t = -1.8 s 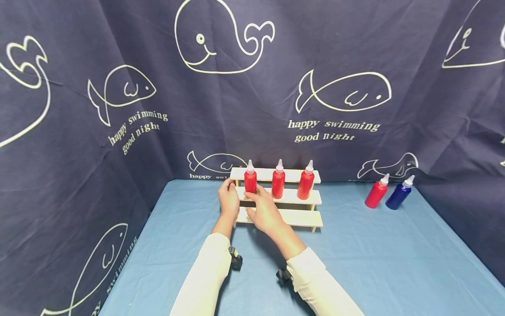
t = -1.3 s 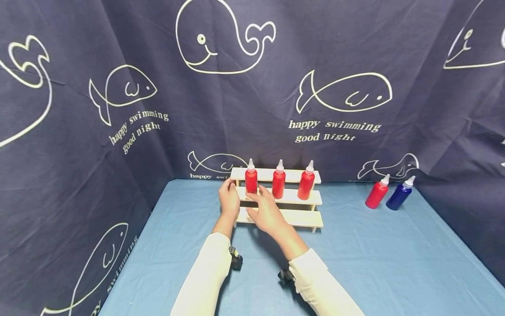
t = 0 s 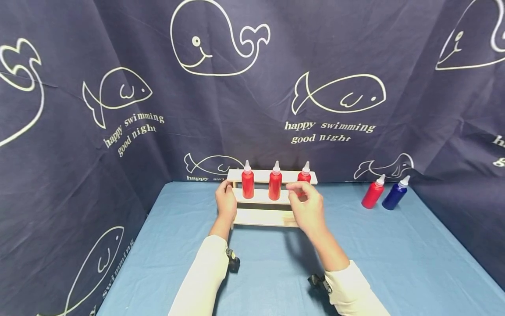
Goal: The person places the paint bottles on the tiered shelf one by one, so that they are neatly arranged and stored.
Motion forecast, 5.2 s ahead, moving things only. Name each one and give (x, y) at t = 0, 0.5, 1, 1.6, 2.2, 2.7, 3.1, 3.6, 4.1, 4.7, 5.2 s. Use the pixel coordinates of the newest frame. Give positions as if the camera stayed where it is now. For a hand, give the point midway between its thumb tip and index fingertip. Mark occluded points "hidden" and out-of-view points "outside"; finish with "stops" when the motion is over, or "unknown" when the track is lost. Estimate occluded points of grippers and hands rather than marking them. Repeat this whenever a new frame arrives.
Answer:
red paint bottle: (373, 193) (373, 193) (373, 193) (373, 193) (373, 193) (373, 193) (372, 191) (372, 193) (370, 195) (354, 188) (348, 187)
right hand: (294, 191) (324, 178) (346, 179) (367, 177) (378, 182) (383, 186) (379, 192) (378, 190) (376, 192) (362, 185) (356, 183)

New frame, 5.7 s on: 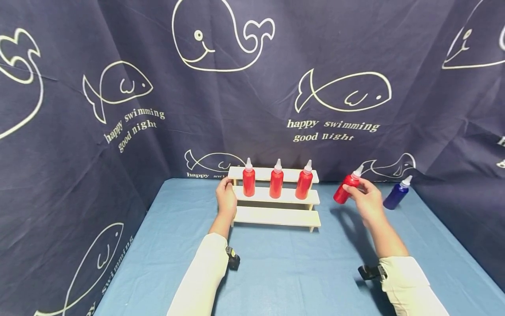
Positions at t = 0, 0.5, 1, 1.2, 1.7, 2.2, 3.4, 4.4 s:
red paint bottle: (347, 187) (344, 188) (340, 189) (338, 189) (335, 189) (332, 191) (322, 196) (311, 202)
right hand: (354, 182) (351, 184) (346, 184) (345, 184) (342, 185) (340, 186) (329, 191) (318, 198)

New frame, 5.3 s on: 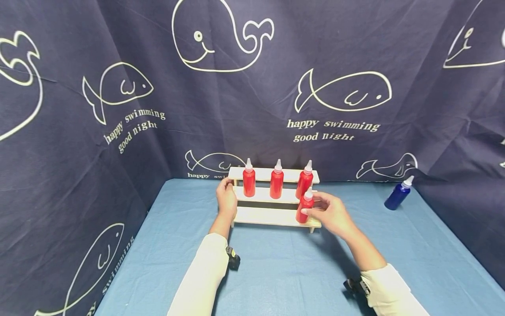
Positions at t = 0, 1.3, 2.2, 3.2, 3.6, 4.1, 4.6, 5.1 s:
right hand: (310, 204) (310, 208) (313, 208) (329, 202) (338, 199) (350, 198) (366, 195) (381, 196)

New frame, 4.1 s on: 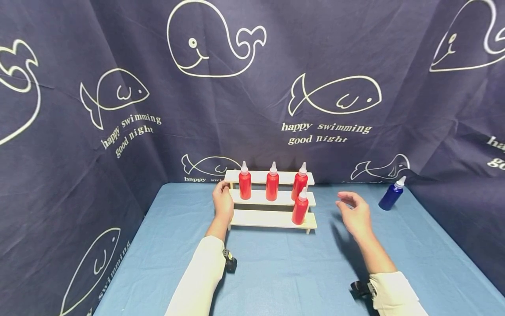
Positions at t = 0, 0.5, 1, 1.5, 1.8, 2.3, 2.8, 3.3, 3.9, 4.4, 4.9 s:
right hand: (344, 199) (359, 196) (374, 196) (384, 196) (392, 197) (398, 199) (405, 199) (402, 196) (407, 193) (401, 191) (398, 191)

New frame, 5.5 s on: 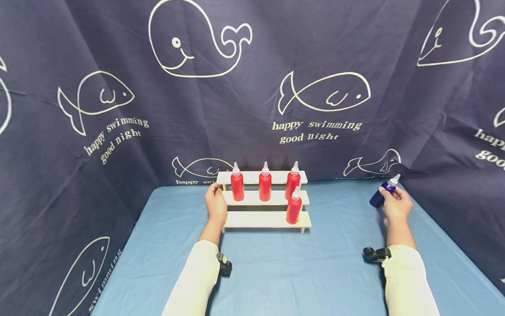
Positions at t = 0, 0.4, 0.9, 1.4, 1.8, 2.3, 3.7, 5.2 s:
blue paint bottle: (383, 192) (379, 194) (374, 195) (364, 193) (356, 190) (350, 188) (337, 190) (327, 197)
right hand: (390, 186) (387, 188) (383, 188) (375, 187) (368, 183) (360, 181) (352, 171) (336, 184)

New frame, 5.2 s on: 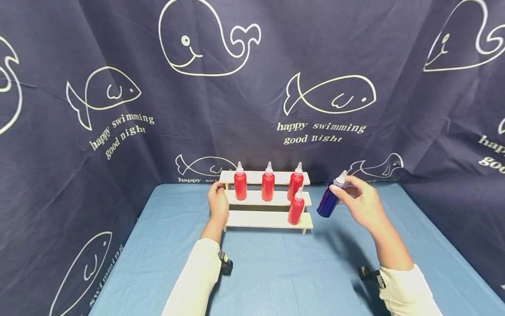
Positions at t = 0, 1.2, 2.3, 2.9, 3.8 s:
blue paint bottle: (331, 198) (314, 219) (287, 220) (273, 221) (268, 216)
right hand: (340, 186) (320, 202) (292, 213) (277, 217) (271, 210)

